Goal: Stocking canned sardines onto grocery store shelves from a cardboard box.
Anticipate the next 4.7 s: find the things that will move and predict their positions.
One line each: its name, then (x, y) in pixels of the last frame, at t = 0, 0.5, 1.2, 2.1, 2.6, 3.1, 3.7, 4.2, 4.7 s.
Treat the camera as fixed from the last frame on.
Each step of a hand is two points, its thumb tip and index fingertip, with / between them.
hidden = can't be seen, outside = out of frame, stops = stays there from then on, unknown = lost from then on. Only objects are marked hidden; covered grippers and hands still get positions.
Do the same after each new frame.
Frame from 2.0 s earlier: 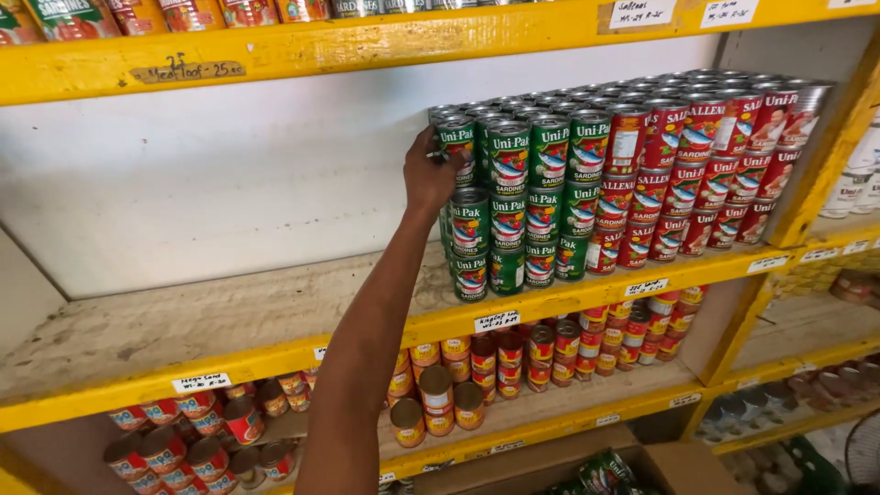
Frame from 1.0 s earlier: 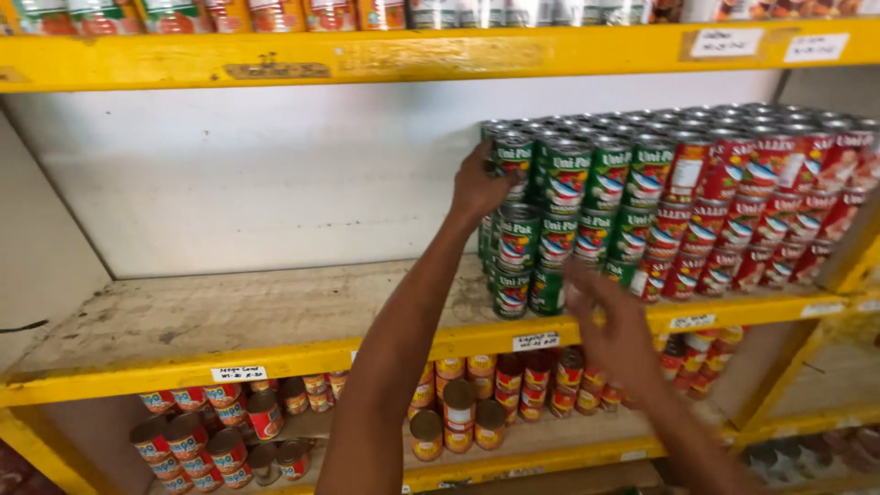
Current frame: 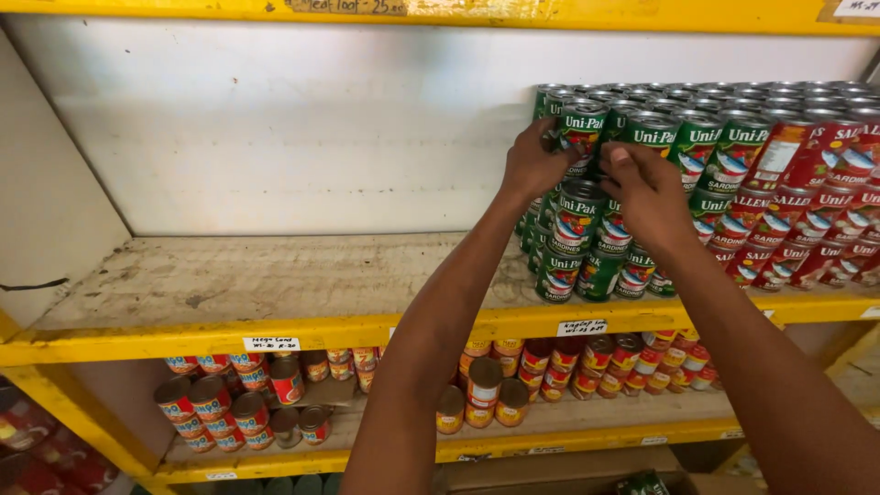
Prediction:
left hand: (584, 150)/(556, 120) (577, 166)/(537, 139) (590, 241)/(560, 194) (589, 252)/(558, 192) (589, 253)/(559, 192) (583, 267)/(545, 211) outside unknown
right hand: (621, 151)/(607, 147) (610, 239)/(617, 222) (555, 280)/(585, 269) (551, 283)/(583, 266) (552, 283)/(588, 263) (555, 310)/(584, 291) outside unknown

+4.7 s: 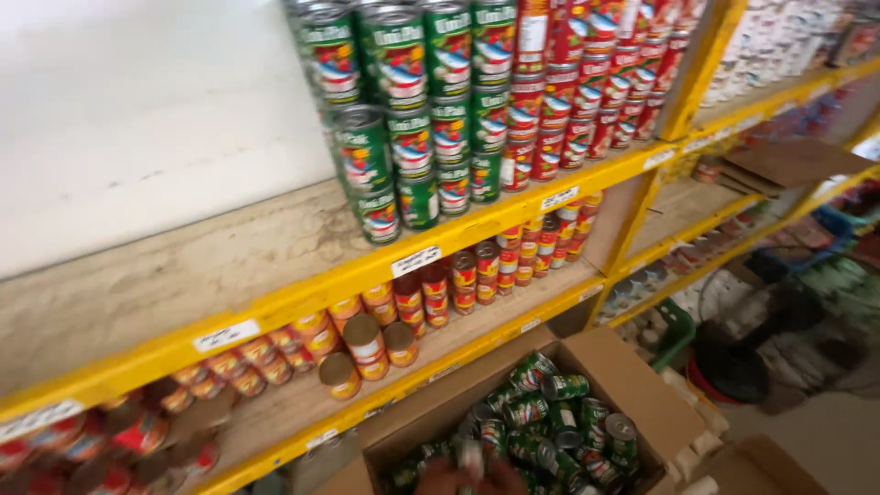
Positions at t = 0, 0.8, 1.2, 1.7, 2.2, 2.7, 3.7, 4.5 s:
green Uni-Pak sardine can: (470, 463) (446, 289) (415, 275) (353, 55) (374, 57) (374, 60) (375, 56) hidden
left hand: (482, 483)/(474, 453) (446, 338)/(420, 269) (395, 307)/(383, 236) (363, 89)/outside (373, 82)/outside (372, 81)/(332, 11) (377, 82)/(343, 48) (427, 374)/(419, 363)
right hand: outside/(479, 466) (459, 321)/(454, 269) (428, 300)/(422, 223) (372, 89)/(398, 70) (412, 95)/(403, 57) (409, 96)/(401, 60) (408, 121)/(414, 87) (511, 360)/(506, 349)

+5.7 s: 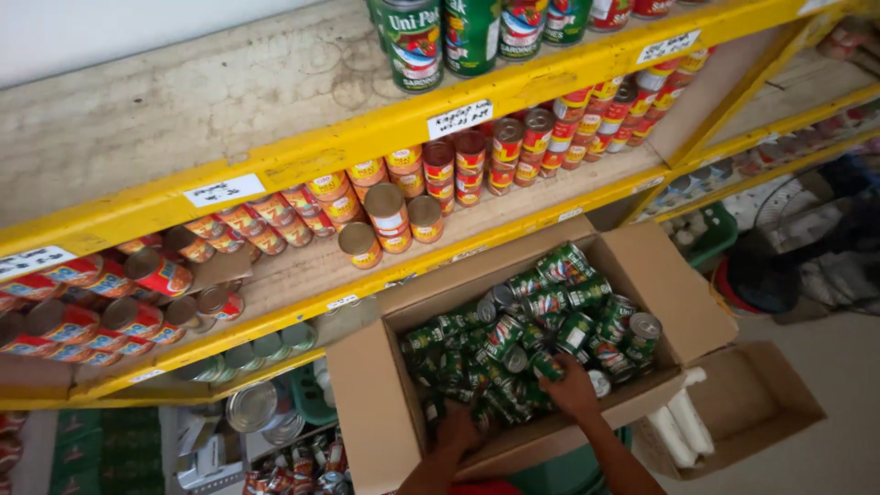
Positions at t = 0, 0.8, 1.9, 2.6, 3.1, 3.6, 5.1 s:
green Uni-Pak sardine can: hidden (458, 352) (301, 123) (319, 0) outside outside outside
left hand: (480, 423)/(470, 406) (437, 369)/(435, 350) (333, 163)/(279, 100) (339, 29)/(306, 7) (345, 13)/outside outside (520, 353)/(525, 318)
right hand: (540, 378)/(558, 355) (545, 362)/(563, 344) (341, 154)/(340, 90) (342, 65)/(327, 14) (347, 40)/(336, 0) (351, 47)/outside (602, 363)/(609, 344)

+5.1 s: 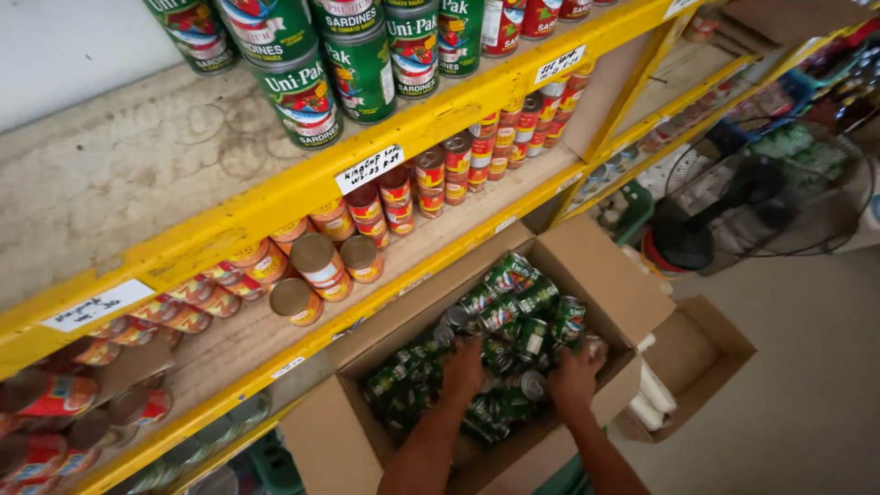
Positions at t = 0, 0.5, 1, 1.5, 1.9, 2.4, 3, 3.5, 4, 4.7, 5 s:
green Uni-Pak sardine can: hidden (472, 429) (402, 402) (349, 370) (197, 299) (150, 183) (176, 90) (191, 69) (175, 65) (183, 54) (193, 47)
left hand: (483, 368)/(480, 332) (453, 404)/(451, 380) (415, 415)/(393, 370) (358, 397)/(313, 324) (216, 340)/(98, 269) (231, 213)/(159, 160) (237, 131)/(170, 79) (233, 114)/(169, 73) (235, 104)/(169, 74) (218, 83)/(189, 74) (215, 74)/(193, 64)
right hand: (562, 361)/(564, 341) (484, 432)/(475, 411) (422, 424)/(418, 379) (389, 392)/(387, 323) (295, 285)/(290, 197) (229, 197)/(227, 124) (242, 141)/(221, 95) (231, 124)/(215, 84) (220, 131)/(208, 71) (219, 125)/(211, 70) (216, 125)/(203, 69)

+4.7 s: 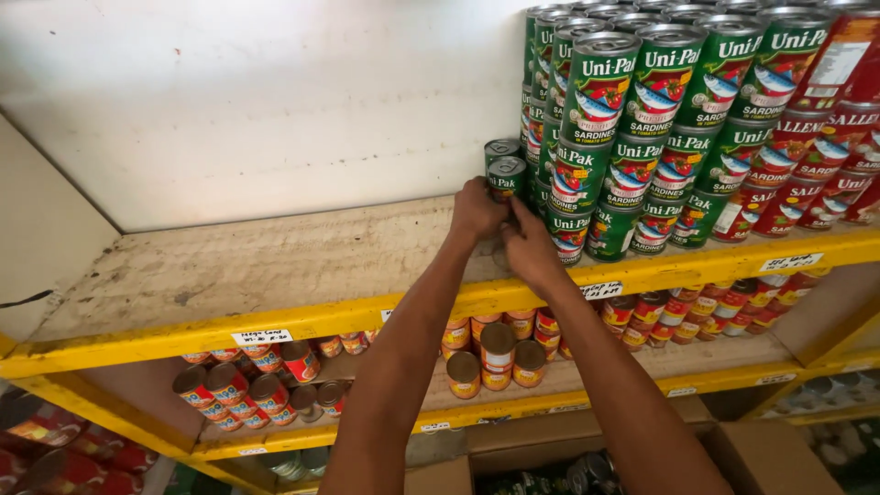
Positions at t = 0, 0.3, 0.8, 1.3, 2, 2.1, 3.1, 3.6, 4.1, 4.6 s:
green Uni-Pak sardine can: hidden hidden hidden hidden outside outside (584, 474) (542, 388) (509, 258) (518, 206)
left hand: (506, 198)/(490, 190) (504, 193)/(493, 184) (504, 212)/(477, 176) (553, 461)/(544, 436) outside outside (574, 488)/(559, 432) (535, 401)/(510, 332) (518, 276)/(490, 218) (519, 221)/(497, 189)
right hand: (507, 223)/(513, 192) (502, 222)/(507, 190) (519, 255)/(514, 212) outside/(579, 467) outside outside outside/(607, 461) (543, 434)/(575, 397) (515, 299)/(542, 252) (523, 266)/(531, 215)

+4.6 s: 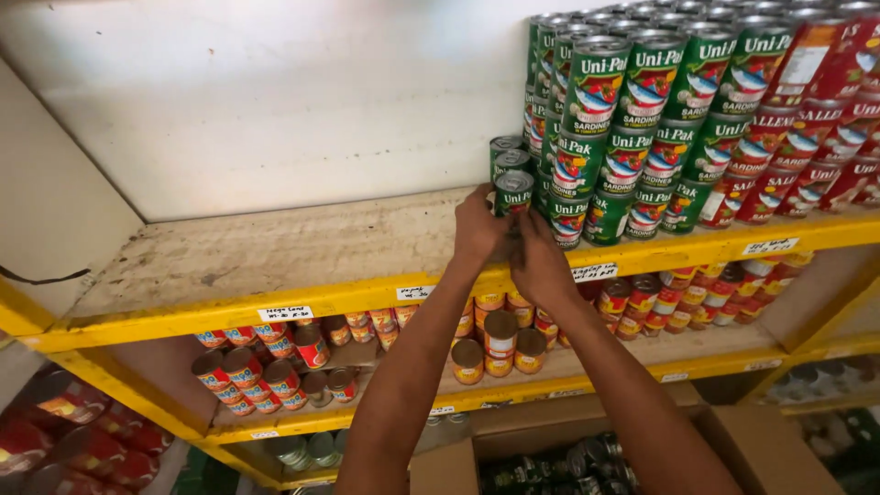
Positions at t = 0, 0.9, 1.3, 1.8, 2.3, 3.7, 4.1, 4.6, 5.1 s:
green Uni-Pak sardine can: hidden hidden hidden hidden hidden (576, 381) (529, 235) (532, 225) (533, 225)
left hand: (515, 213)/(494, 185) (515, 214)/(495, 179) (524, 217)/(501, 188) (560, 403)/(549, 379) outside (567, 417)/(553, 357) (531, 259)/(507, 223) (537, 248)/(513, 226) (535, 247)/(512, 226)
right hand: (519, 254)/(526, 206) (510, 246)/(523, 206) (523, 286)/(530, 248) outside outside (590, 404)/(592, 350) (543, 267)/(552, 236) (542, 269)/(544, 238) (537, 279)/(543, 242)

